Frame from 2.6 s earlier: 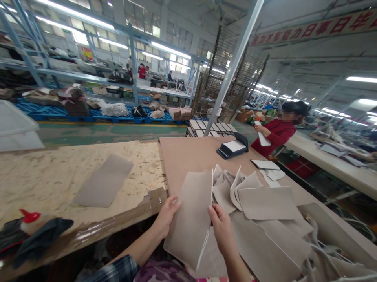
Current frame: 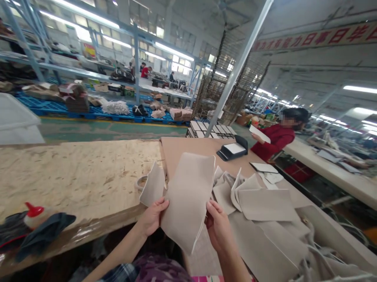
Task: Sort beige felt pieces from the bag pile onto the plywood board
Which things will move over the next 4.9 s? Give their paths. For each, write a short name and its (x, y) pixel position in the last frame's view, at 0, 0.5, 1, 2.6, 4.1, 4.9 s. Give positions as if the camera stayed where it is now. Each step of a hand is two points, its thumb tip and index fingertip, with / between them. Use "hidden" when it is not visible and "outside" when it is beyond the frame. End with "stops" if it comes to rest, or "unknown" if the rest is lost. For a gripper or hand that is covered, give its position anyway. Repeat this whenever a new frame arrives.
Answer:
beige felt bag panel: (188, 201) (203, 237) (227, 242) (205, 228) (212, 237) (203, 266)
left hand: (171, 202)/(173, 199) (194, 220)/(190, 214) (219, 227)/(214, 231) (204, 228)/(205, 233) (206, 226)/(205, 229) (196, 219)/(197, 218)
right hand: (206, 202)/(204, 204) (204, 226)/(207, 229) (215, 231)/(216, 231) (207, 226)/(208, 230) (219, 213)/(217, 215) (215, 234)/(214, 236)

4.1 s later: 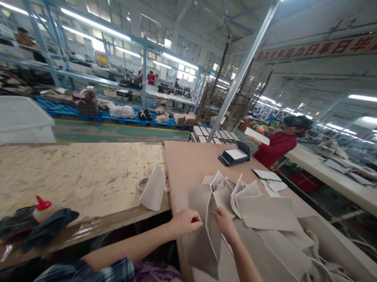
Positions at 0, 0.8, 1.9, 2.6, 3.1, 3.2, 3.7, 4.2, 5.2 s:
beige felt bag panel: (203, 227) (191, 250) (203, 245) (200, 247) (198, 251) (199, 252) (200, 248) (201, 244) (200, 210)
left hand: (200, 223)/(199, 225) (191, 215)/(192, 215) (196, 226)/(192, 227) (193, 224)/(193, 228) (205, 235)/(201, 234) (206, 237)/(202, 235) (207, 229)/(205, 233) (208, 227)/(207, 230) (194, 198)/(194, 198)
right hand: (213, 212)/(212, 215) (209, 231)/(208, 233) (215, 229)/(216, 233) (225, 236)/(223, 238) (221, 233)/(220, 237) (220, 234)/(219, 237) (224, 236)/(221, 235) (218, 231)/(219, 235) (216, 212)/(212, 217)

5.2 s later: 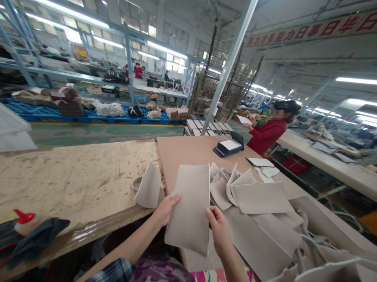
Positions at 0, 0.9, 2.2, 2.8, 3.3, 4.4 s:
beige felt bag panel: (190, 208) (190, 224) (191, 227) (190, 228) (187, 212) (184, 200)
left hand: (183, 195)/(184, 195) (185, 204)/(186, 204) (185, 214)/(189, 213) (186, 212)/(189, 210) (181, 200)/(182, 198) (178, 193)/(179, 190)
right hand: (206, 209)/(203, 213) (212, 206)/(217, 219) (221, 198)/(227, 210) (223, 194)/(224, 204) (206, 218)/(209, 232) (202, 228)/(205, 245)

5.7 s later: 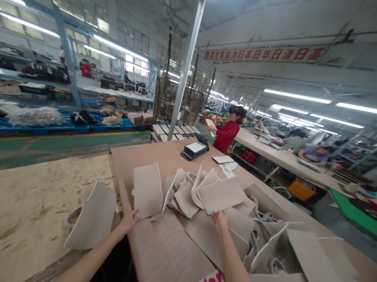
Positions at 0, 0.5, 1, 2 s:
beige felt bag panel: (147, 190) (134, 191) stops
beige felt bag panel: (222, 194) (225, 189) (113, 264) outside
right hand: (216, 210)/(219, 211) (215, 195)/(216, 197) (159, 250)/(161, 255) (123, 269)/(134, 277)

